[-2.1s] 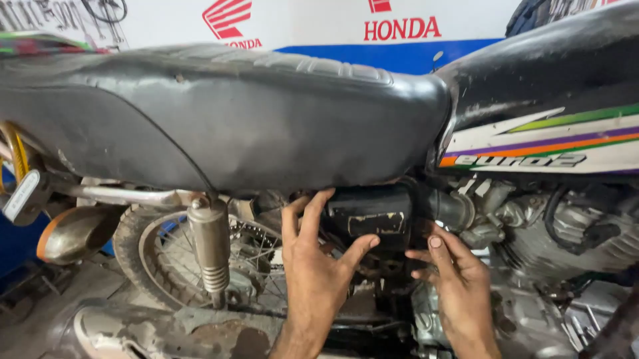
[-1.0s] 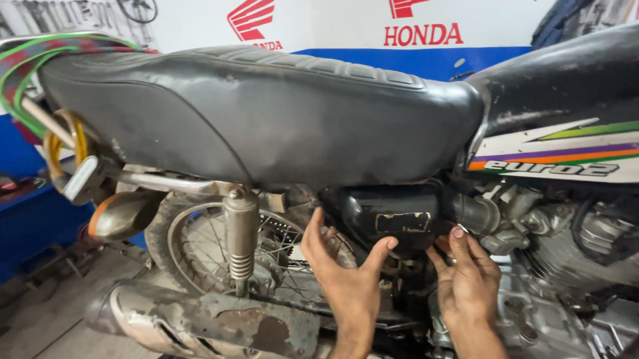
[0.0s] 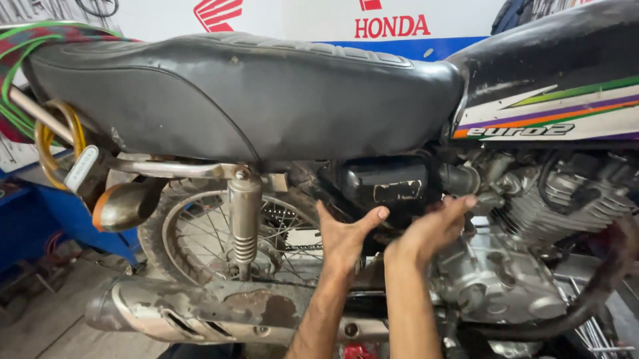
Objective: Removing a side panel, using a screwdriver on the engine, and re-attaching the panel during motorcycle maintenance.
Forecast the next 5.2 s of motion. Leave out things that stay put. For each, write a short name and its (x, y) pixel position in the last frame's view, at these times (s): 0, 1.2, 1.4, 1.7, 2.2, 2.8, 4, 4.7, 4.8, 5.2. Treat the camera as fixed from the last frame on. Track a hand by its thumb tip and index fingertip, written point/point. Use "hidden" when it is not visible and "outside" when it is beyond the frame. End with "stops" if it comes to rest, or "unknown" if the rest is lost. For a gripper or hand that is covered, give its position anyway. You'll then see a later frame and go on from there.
left hand: (388, 213)/(335, 189) (396, 217)/(338, 188) (399, 222)/(334, 190) (400, 219)/(333, 193) (400, 213)/(319, 208) (391, 220)/(321, 201) (394, 222)/(322, 197) (407, 214)/(331, 187) (411, 213)/(331, 189) (408, 215)/(326, 195)
right hand: (471, 193)/(441, 196) (484, 186)/(438, 188) (483, 185)/(437, 186) (466, 194)/(449, 193) (383, 352)/(381, 340) outside (451, 216)/(460, 204) (433, 171)/(427, 166) (437, 170)/(427, 165) (445, 169)/(432, 169)

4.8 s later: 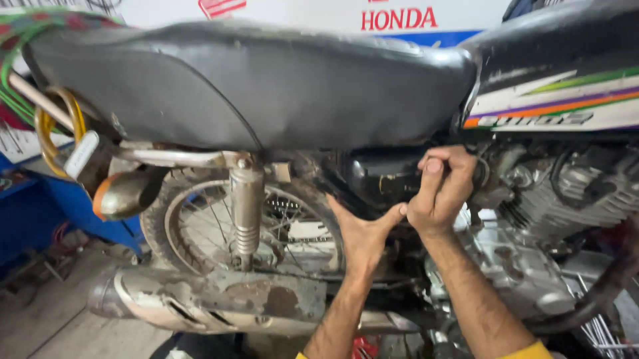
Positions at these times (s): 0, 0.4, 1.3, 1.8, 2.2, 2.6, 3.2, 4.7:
small metal bolt: hidden hidden (461, 190) (446, 188) (444, 189) stops
left hand: (414, 204)/(334, 179) (412, 206)/(329, 185) (414, 196)/(330, 199) (414, 209)/(335, 190) (415, 211)/(333, 192) (413, 209)/(331, 191) (411, 207)/(328, 190) (408, 201)/(321, 180)
right hand: (442, 159)/(432, 154) (450, 159)/(437, 158) (476, 199)/(480, 194) (445, 190)/(448, 187) (443, 191)/(446, 190) (443, 193)/(448, 197) (440, 198)/(452, 199) (440, 195)/(438, 206)

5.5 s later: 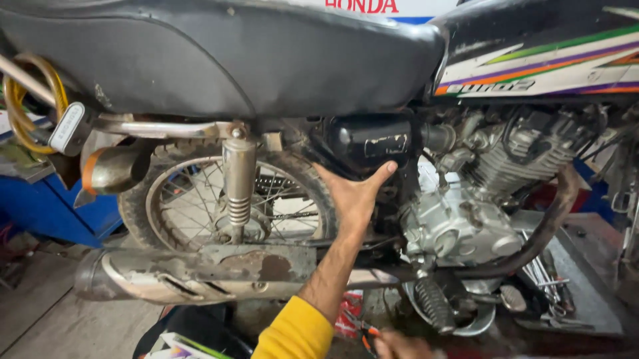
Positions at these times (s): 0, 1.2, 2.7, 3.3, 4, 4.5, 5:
left hand: (391, 161)/(313, 156) (363, 165)/(302, 161) (277, 169)/(280, 167) (273, 171)/(275, 169) (271, 174)/(275, 173) (278, 193)/(280, 191) (357, 328)/(357, 327)
right hand: (385, 329)/(384, 327) (340, 289)/(336, 291) (290, 118)/(294, 118) (291, 116)/(296, 122) (290, 118)/(298, 125) (291, 143)/(301, 135) (349, 333)/(350, 319)

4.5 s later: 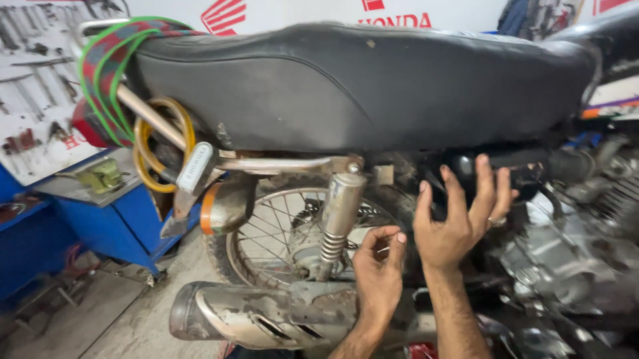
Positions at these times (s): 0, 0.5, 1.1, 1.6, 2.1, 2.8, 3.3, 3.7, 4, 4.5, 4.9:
T-handle socket wrench: hidden hidden outside outside outside outside outside outside (630, 312) outside outside
left hand: (401, 236)/(399, 232) outside outside outside outside outside outside outside (619, 229)/outside (606, 222)/outside (584, 208)/(604, 234)
right hand: (430, 184)/(440, 174) outside outside outside outside outside unknown

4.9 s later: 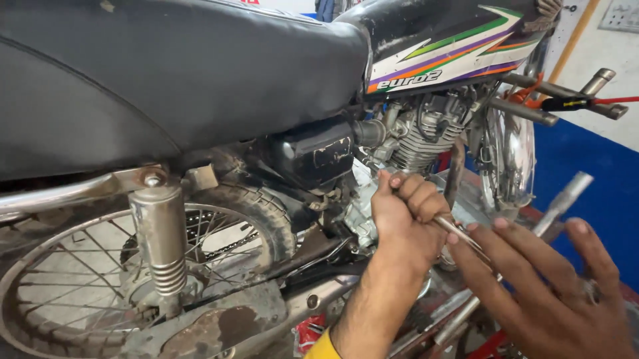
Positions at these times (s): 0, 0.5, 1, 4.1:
T-handle socket wrench: (454, 230) (453, 214) (445, 215) (443, 226)
right hand: (448, 328)/(455, 240) (485, 264)/(508, 255) (489, 288)/(546, 221) (518, 239)/(502, 268)

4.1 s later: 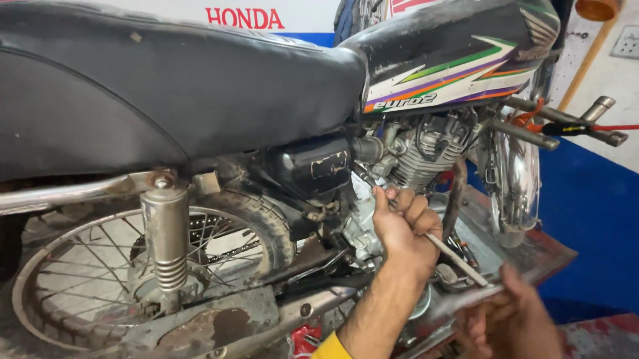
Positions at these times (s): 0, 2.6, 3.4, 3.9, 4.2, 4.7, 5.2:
T-handle socket wrench: (437, 242) (428, 236) (426, 235) (432, 235) (367, 218) (324, 230) (285, 254)
left hand: (376, 182)/(390, 197) (367, 177)/(380, 188) (366, 182)/(382, 192) (412, 203)/(434, 224) (338, 186)/(370, 212) (278, 186)/(294, 206) (272, 207)/(279, 247)
right hand: (503, 259)/(485, 286) (481, 296)/(489, 241) (478, 300)/(483, 265) unknown

